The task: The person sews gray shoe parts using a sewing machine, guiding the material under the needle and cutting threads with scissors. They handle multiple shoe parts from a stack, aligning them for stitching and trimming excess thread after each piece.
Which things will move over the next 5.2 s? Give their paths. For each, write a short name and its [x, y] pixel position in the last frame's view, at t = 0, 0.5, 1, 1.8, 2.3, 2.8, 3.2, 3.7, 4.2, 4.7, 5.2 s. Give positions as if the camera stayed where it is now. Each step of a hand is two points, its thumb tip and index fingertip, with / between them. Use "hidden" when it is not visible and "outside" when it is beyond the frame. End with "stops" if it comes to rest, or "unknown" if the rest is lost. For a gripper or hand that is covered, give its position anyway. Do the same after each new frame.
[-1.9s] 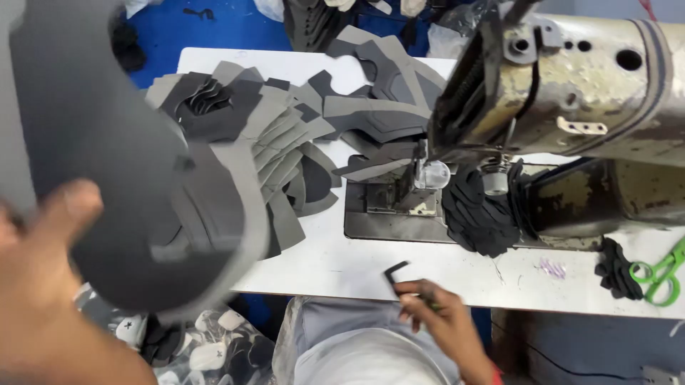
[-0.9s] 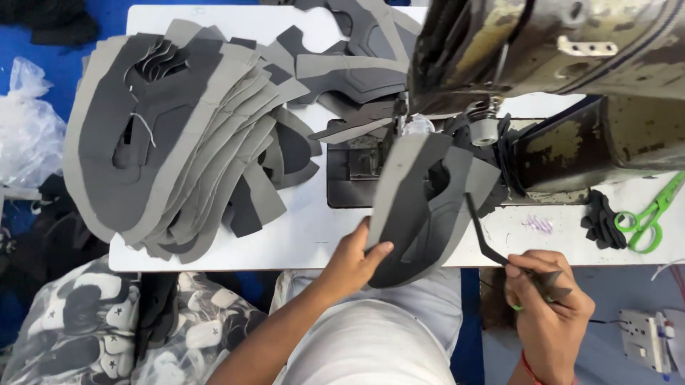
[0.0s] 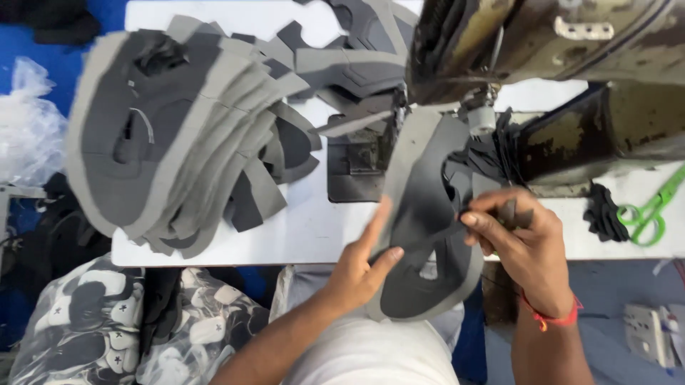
gray shoe upper: [430, 219] [425, 225] [421, 224] [425, 224] [400, 243] [384, 216] [383, 219] [375, 218] [408, 223] stops
dark gray angled strip: [437, 235] [438, 240] [428, 219] [427, 235] [390, 261] [395, 224] [396, 226] [385, 225] [378, 206] stops
green-handled scissors: [512, 219] [488, 244] [475, 225] [467, 244] [493, 258] [444, 234] [440, 237] [497, 253] [494, 250] [498, 251] [503, 252]
left hand: [397, 250]/[385, 203] [397, 265]/[405, 239] [394, 259]/[403, 239] [408, 273]/[402, 237] [382, 287]/[378, 281] [387, 270]/[374, 257] [383, 271]/[347, 215] [377, 267]/[372, 251] [379, 249]/[373, 232] [381, 251]/[373, 231] [384, 253]/[377, 231]
right hand: [472, 216]/[475, 208] [452, 242]/[463, 198] [436, 227]/[442, 199] [433, 241]/[437, 215] [471, 235]/[458, 228] [408, 227]/[407, 201] [400, 234]/[409, 204] [462, 229]/[479, 209] [448, 242]/[505, 182] [451, 242]/[508, 180] [455, 243]/[512, 182]

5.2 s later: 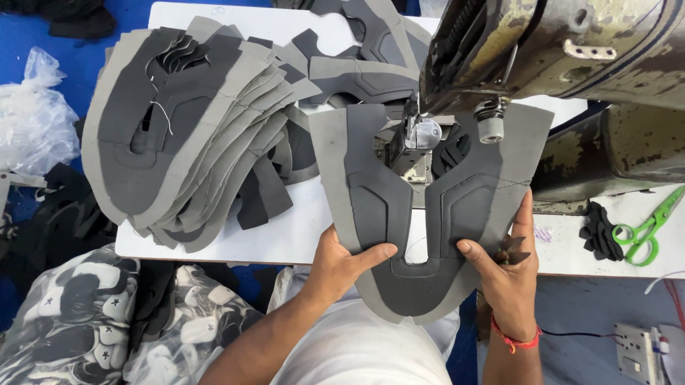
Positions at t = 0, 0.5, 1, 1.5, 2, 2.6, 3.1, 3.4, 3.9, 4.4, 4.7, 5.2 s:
gray shoe upper: [420, 219] [398, 204] [389, 215] [384, 216] [383, 221] [426, 231] [437, 226] [443, 218] [379, 205] [360, 181] [356, 161] [360, 165]
dark gray angled strip: [392, 201] [396, 199] [398, 215] [398, 219] [397, 228] [432, 250] [437, 244] [440, 237] [384, 222] [365, 194] [363, 172] [374, 167]
green-handled scissors: [510, 255] [528, 251] [531, 248] [453, 235] [444, 232] [480, 263] [487, 259] [487, 256] [431, 228] [406, 205] [405, 187] [416, 172]
left hand: [392, 249]/[385, 227] [390, 249]/[383, 230] [386, 258]/[379, 236] [387, 267]/[384, 242] [381, 272]/[381, 253] [403, 294]/[407, 252] [426, 252]/[421, 224] [439, 218]/[428, 203] [397, 185]/[386, 190] [381, 160]/[379, 161] [382, 142]/[383, 145] [383, 130]/[388, 132]
right hand: [462, 243]/[521, 186] [515, 230]/[514, 213] [512, 226]/[501, 222] [410, 234]/[416, 203] [400, 230]/[407, 212] [443, 249]/[449, 241] [450, 243]/[456, 235] [451, 237]/[460, 233] [398, 223]/[411, 231] [378, 197]/[384, 207] [374, 175]/[377, 186] [387, 161]/[395, 169]

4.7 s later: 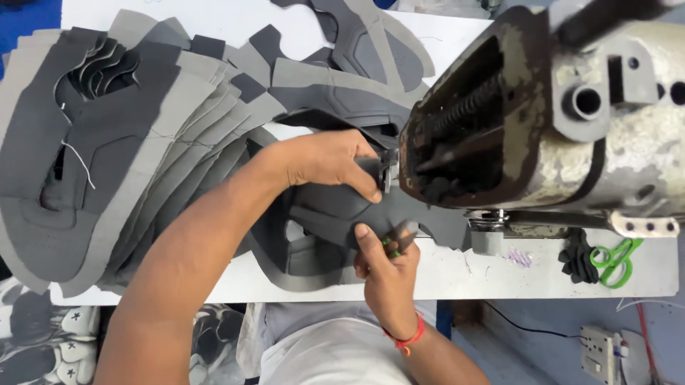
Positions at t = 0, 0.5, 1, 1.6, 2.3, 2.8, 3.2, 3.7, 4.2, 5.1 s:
gray shoe upper: [342, 214] [347, 219] [342, 224] [345, 215] [367, 210] [409, 218] [404, 213] [397, 225] [402, 224] [404, 213]
dark gray angled strip: [351, 228] [366, 223] [373, 223] [371, 213] [383, 210] [373, 213] [386, 211] [390, 212] [389, 209] [394, 186]
green-handled scissors: [398, 244] [412, 228] [426, 226] [427, 220] [463, 241] [444, 320] [494, 288] [500, 277] [500, 288] [492, 285]
left hand: [373, 199]/[374, 195] [375, 183]/[380, 177] [380, 209]/[388, 167] [376, 198]/[390, 160] [378, 187]/[380, 154] [379, 188]/[388, 148] [378, 192]/[369, 158] [385, 223]/[378, 188] [385, 236]/[379, 208] [388, 213]/[376, 172]
right hand: [364, 229]/[366, 239] [378, 214]/[387, 223] [392, 212]/[389, 219] [398, 202]/[389, 213] [436, 223]/[447, 218] [406, 296]/[426, 287] [464, 263]/[473, 249] [455, 266]/[488, 221] [442, 275]/[485, 227] [440, 271]/[471, 236]

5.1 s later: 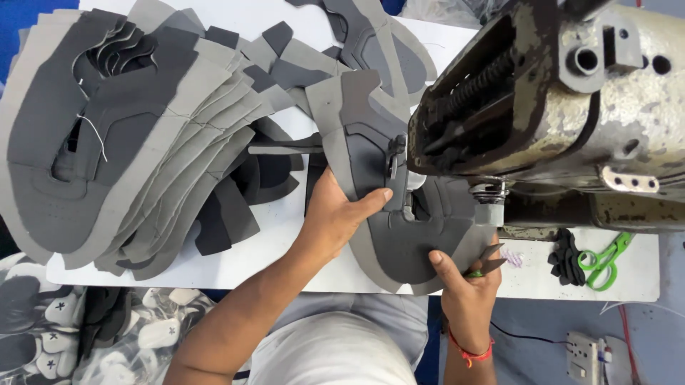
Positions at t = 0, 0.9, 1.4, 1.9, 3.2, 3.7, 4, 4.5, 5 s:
gray shoe upper: [401, 198] [406, 189] [399, 171] [408, 184] [401, 180] [401, 180] [414, 185] [354, 205] [351, 198]
dark gray angled strip: [394, 166] [391, 141] [388, 120] [390, 136] [389, 132] [389, 132] hidden hidden hidden
green-handled scissors: [482, 265] [477, 259] [472, 241] [453, 266] [296, 273] [390, 281] [492, 230] [450, 211] [448, 210]
gray shoe upper: [287, 147] [287, 147] [287, 147] [287, 147] [253, 141] [350, 91] [338, 72] stops
left hand: [387, 193]/[377, 157] [385, 186]/[370, 138] [383, 168]/[377, 128] [346, 162]/[313, 127] [310, 148]/[292, 122] [324, 91]/[345, 57] [385, 158]/[397, 136] [379, 174]/[381, 162] [384, 167]/[387, 160]
right hand: [434, 252]/[463, 221] [430, 240]/[458, 216] [432, 219]/[445, 219] [496, 250]/[454, 254] [282, 278]/[281, 264] [379, 298]/[356, 264] [470, 219]/[476, 227] [413, 200]/[429, 180] [412, 198]/[429, 176]

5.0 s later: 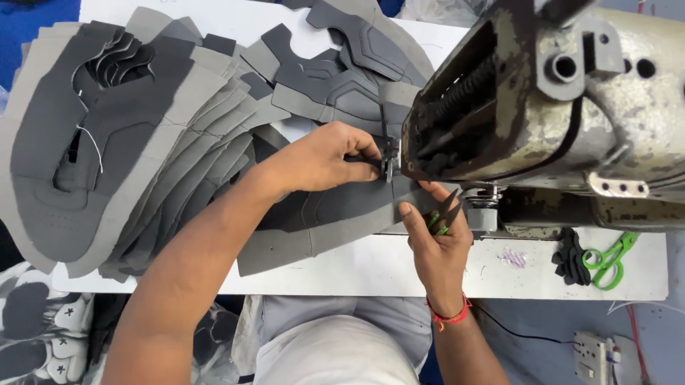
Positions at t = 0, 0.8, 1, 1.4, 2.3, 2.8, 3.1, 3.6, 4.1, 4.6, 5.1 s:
gray shoe upper: [342, 209] [348, 204] [347, 199] [344, 195] [386, 205] [394, 188] [393, 171] [385, 188] [383, 191] [382, 176] [368, 171]
green-handled scissors: [441, 218] [436, 222] [435, 222] [436, 222] [471, 254] [477, 237] [463, 235] [441, 233] [461, 216] [460, 195] [455, 220]
left hand: [375, 176]/[379, 169] [374, 176]/[379, 162] [380, 171]/[378, 160] [379, 173]/[375, 160] [376, 249]/[368, 202] [374, 217]/[368, 174] [376, 199]/[370, 154] [374, 170]/[392, 137] [373, 211]/[364, 149] [369, 189]/[371, 125] [371, 152]/[406, 146]
right hand: [405, 206]/[421, 184] [398, 206]/[417, 185] [398, 206]/[416, 185] [402, 208]/[420, 188] [433, 253]/[448, 250] [439, 227]/[447, 197] [439, 209]/[449, 196] [408, 226]/[432, 187] [432, 206]/[438, 188] [429, 182]/[422, 181] [423, 204]/[434, 190]

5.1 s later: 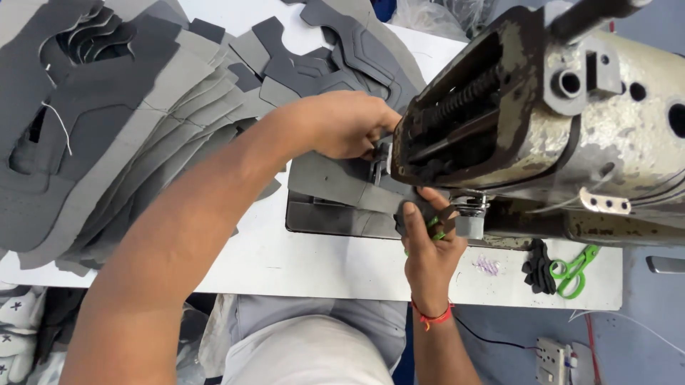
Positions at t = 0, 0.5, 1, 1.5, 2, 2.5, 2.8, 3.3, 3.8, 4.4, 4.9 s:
gray shoe upper: [359, 171] [378, 142] [372, 142] [348, 136] stops
green-handled scissors: [440, 224] [482, 218] [502, 224] [522, 230] [542, 236] [523, 278] [525, 290] [442, 325] [492, 339] [567, 360] [455, 313]
gray shoe upper: [59, 123] [59, 123] [59, 123] [59, 123] [105, 133] [88, 146] outside [433, 294] [354, 289] [405, 268] [396, 273]
dark gray angled strip: hidden hidden hidden hidden hidden [462, 257] [479, 277] [444, 293] [417, 306] [501, 315] [418, 287]
left hand: [362, 153]/[396, 149] [368, 130]/[400, 78] [353, 154]/[351, 110] outside [119, 143]/[102, 87] [107, 142]/[69, 90] outside [341, 305]/[335, 286] [316, 278]/[322, 260] [382, 287]/[380, 268] [376, 321]/[379, 287]
right hand: [410, 206]/[421, 194] [459, 207]/[462, 203] [424, 203]/[431, 193] [405, 195]/[407, 187] [513, 216]/[508, 205] [487, 256]/[491, 247] [501, 267]/[516, 252] [410, 315]/[418, 307] [422, 337]/[419, 320] [541, 321]/[545, 317] [422, 304]/[427, 280]

